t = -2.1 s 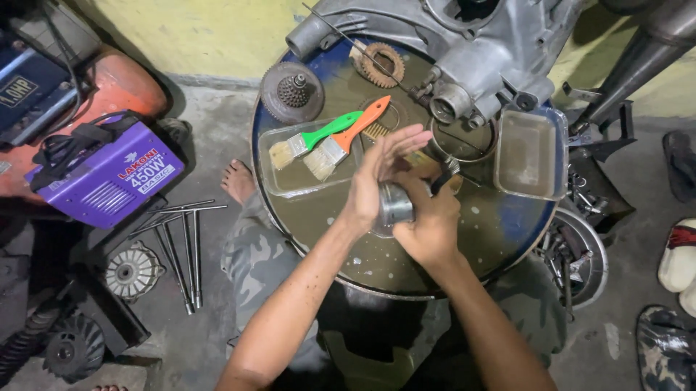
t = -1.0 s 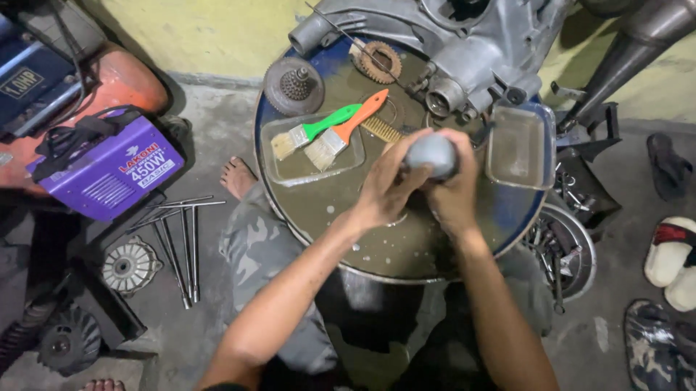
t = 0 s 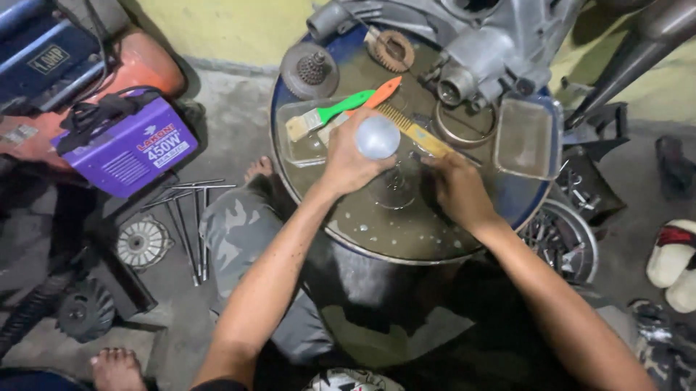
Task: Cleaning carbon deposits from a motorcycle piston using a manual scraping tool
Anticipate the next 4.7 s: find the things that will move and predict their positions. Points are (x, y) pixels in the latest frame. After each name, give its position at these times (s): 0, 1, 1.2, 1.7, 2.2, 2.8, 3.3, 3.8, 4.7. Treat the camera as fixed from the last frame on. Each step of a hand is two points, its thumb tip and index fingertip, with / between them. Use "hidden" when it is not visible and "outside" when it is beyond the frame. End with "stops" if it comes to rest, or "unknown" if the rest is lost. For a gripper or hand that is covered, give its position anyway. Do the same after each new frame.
silver metal piston: (376, 139) (396, 115) (397, 120) (398, 125) (392, 121) (395, 120) (382, 103) (373, 95) (389, 138)
thin black scrubbing brush: (446, 161) (448, 120) (451, 109) (459, 117) (453, 126) (449, 120) (430, 143) (437, 154) (439, 103)
left hand: (393, 159)/(385, 119) (416, 132)/(402, 100) (408, 122)/(408, 101) (391, 138)/(403, 109) (391, 137)/(395, 109) (398, 138)/(395, 113) (383, 86)/(381, 78) (409, 111)/(366, 70) (377, 94)/(398, 108)
right hand: (430, 172)/(424, 167) (418, 113)/(414, 108) (414, 110)/(405, 105) (420, 105)/(420, 106) (418, 126)/(418, 122) (415, 122)/(411, 114) (423, 156)/(419, 153) (435, 174)/(438, 173) (410, 114)/(411, 103)

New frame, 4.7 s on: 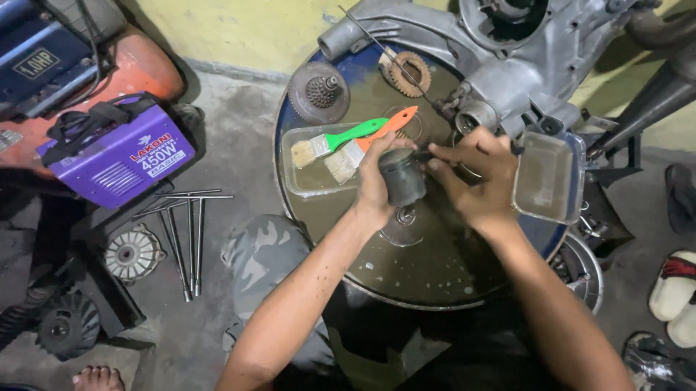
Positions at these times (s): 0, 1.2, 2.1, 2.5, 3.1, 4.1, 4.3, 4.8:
thin black scrubbing brush: (462, 153) (449, 194) (477, 172) (475, 170) (454, 191) (466, 180) (490, 147) (444, 188)
left hand: (391, 131)/(413, 146) (384, 130)/(400, 155) (405, 146)/(418, 149) (409, 144)/(421, 151) (393, 144)/(410, 154) (401, 142)/(413, 151) (405, 137)/(422, 166) (440, 162)/(428, 157)
right hand: (429, 161)/(432, 151) (449, 225)/(451, 218) (441, 165)/(447, 161) (439, 162)/(444, 167) (422, 183)/(425, 192) (438, 171)/(438, 180) (470, 143)/(470, 143) (439, 193)/(430, 181)

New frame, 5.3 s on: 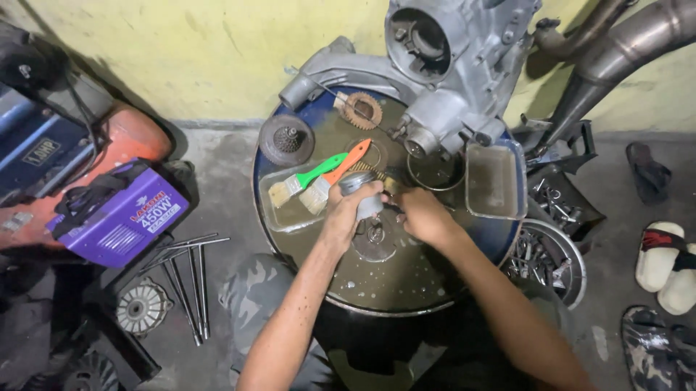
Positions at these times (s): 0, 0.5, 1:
left hand: (385, 184)/(379, 182) (392, 183)/(385, 178) (376, 169)/(376, 171)

